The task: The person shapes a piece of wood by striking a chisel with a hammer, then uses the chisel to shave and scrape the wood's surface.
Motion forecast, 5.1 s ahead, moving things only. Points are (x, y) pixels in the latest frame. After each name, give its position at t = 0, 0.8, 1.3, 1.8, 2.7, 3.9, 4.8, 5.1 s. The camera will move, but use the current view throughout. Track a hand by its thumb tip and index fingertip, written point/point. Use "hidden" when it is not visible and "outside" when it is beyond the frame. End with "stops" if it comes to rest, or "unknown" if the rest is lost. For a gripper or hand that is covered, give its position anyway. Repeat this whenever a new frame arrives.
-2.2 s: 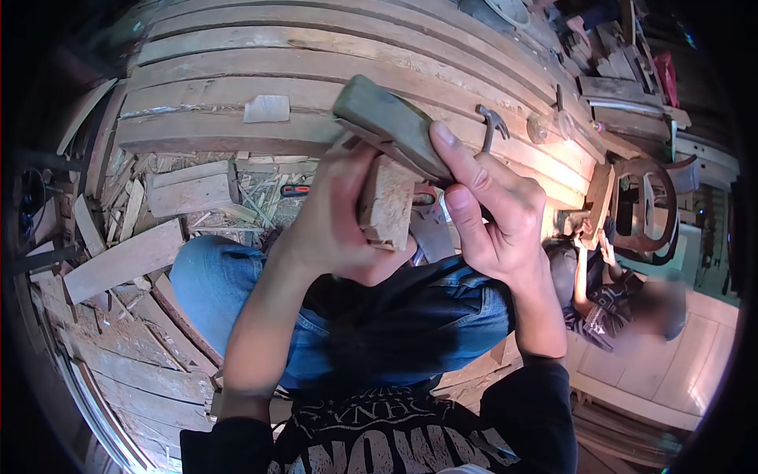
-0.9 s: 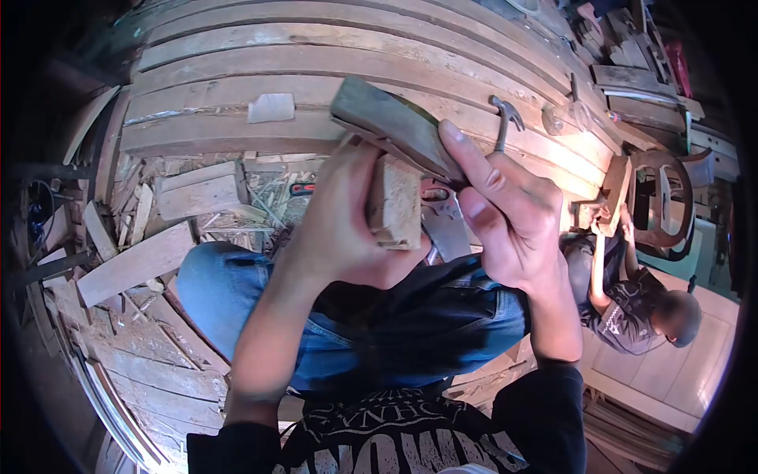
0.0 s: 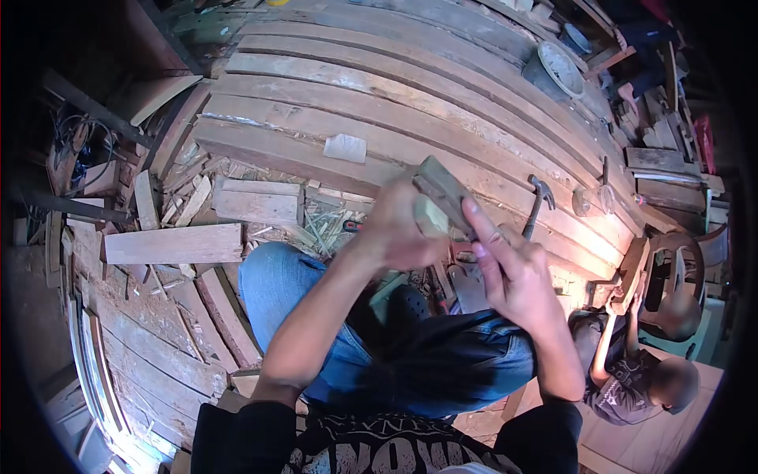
pale wooden piece: (431, 218) (440, 219) (436, 217) (437, 222) (436, 222) (445, 241) (449, 233) (456, 212)
long gray-brown sanding stick: (456, 204) (464, 184) (462, 190) (471, 180) (464, 192) (471, 209) (476, 206) (452, 240)
left hand: (449, 241)/(459, 203) (455, 247)/(463, 189) (448, 243)/(463, 178) (449, 250)/(457, 185) (440, 253)/(460, 196) (457, 261)/(474, 205) stops
right hand: (478, 244)/(468, 197) (487, 238)/(477, 186) (491, 237)/(482, 185) (495, 236)/(487, 182) (488, 253)/(473, 207) (496, 264)/(485, 221) (497, 265)/(481, 229) (493, 270)/(479, 232)

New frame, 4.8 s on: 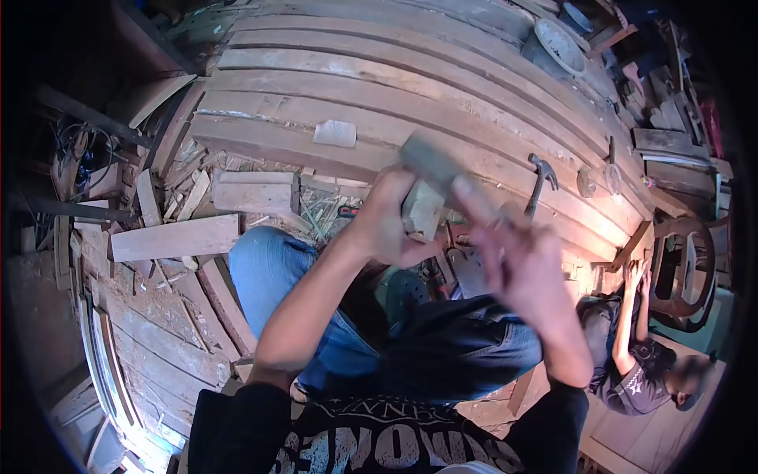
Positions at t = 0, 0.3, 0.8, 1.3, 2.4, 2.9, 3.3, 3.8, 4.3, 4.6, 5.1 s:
pale wooden piece: (423, 210) (429, 187) (422, 176) (405, 193) (403, 207) (409, 195) (419, 172) (414, 203) (409, 189) (399, 199) (402, 178)
long gray-brown sanding stick: (445, 178) (419, 215) (414, 206) (427, 166) (416, 191) (433, 173) (422, 206) (428, 184) (442, 151) (434, 177) (418, 195)
left hand: (437, 235)/(451, 177) (434, 233)/(447, 182) (433, 231)/(442, 163) (425, 216)/(429, 154) (423, 223)/(426, 166) (430, 232)/(435, 178) (429, 231)/(439, 171) (429, 238)/(442, 174) (421, 228)/(431, 163) (419, 222)/(426, 173) (419, 218)/(430, 168)
right hand: (475, 243)/(450, 202) (471, 248)/(444, 205) (463, 243)/(434, 200) (466, 228)/(444, 180) (465, 233)/(440, 182) (467, 241)/(443, 194) (473, 236)/(449, 192) (472, 224)/(454, 173) (469, 223)/(446, 169) (455, 244)/(433, 185) (460, 223)/(444, 169)

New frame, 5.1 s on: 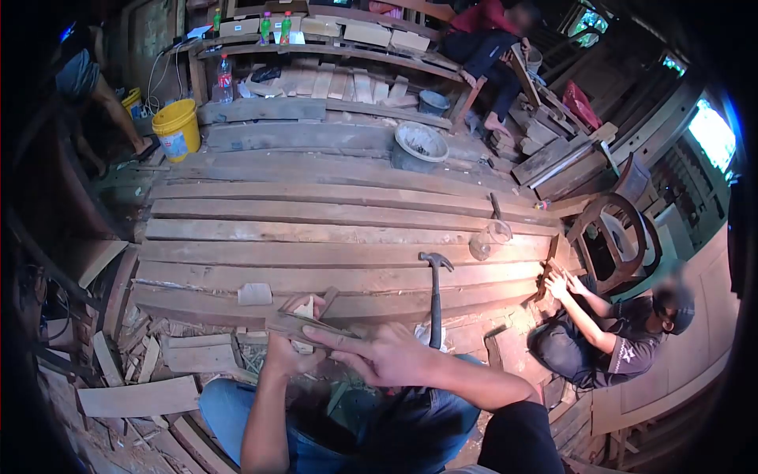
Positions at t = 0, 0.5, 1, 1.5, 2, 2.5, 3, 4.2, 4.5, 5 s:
pale wooden piece: (303, 322) (293, 317) (303, 318) (304, 315) (333, 311) (304, 306) (293, 313) (339, 327) (305, 316) (280, 315)
long gray-brown sanding stick: (310, 332) (333, 314) (373, 316) (361, 314) (363, 300) (357, 305) (331, 321) (358, 255) (329, 275) (304, 310)
left hand: (325, 345)/(318, 310) (267, 287)/(258, 281) (225, 292)/(258, 295) (269, 286)/(268, 292) (353, 321)/(327, 285) (326, 327)/(302, 278) (324, 327)/(303, 288) (295, 297)/(355, 298) (263, 284)/(308, 280) (231, 287)/(271, 275)
right hand: (346, 339)/(319, 311) (331, 349)/(345, 289) (357, 329)/(359, 300) (364, 331)/(365, 302) (354, 323)/(365, 304) (365, 325)/(359, 284) (357, 333)/(331, 305) (340, 273)/(342, 278) (336, 294)/(337, 261) (323, 335)/(306, 295)

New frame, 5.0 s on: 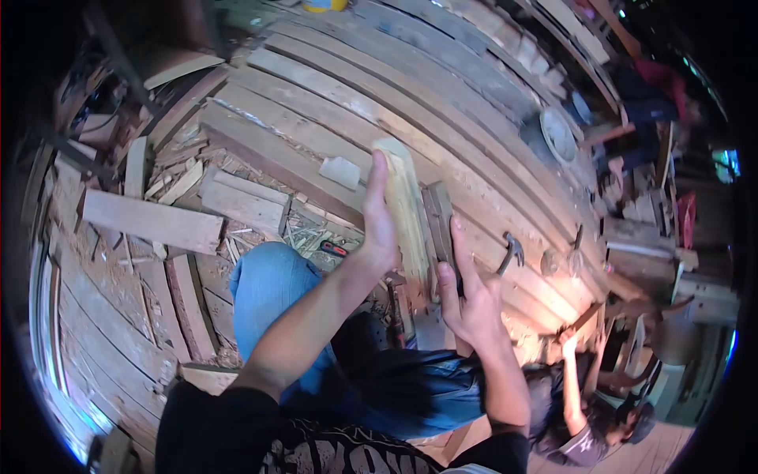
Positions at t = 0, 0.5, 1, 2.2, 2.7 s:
pale wooden piece: (406, 219) (406, 242) (397, 233) (391, 249) (365, 219)
long gray-brown sanding stick: (442, 231) (428, 231) (419, 222) (427, 220) (406, 256)
left hand: (368, 155)/(422, 170) (376, 163)/(429, 180) (361, 165)/(423, 175) (383, 152)/(429, 184) (318, 133)/(367, 154)
right hand: (442, 268)/(457, 218) (428, 270)/(442, 223) (420, 265)/(434, 214) (429, 260)/(446, 208) (413, 301)/(418, 251)

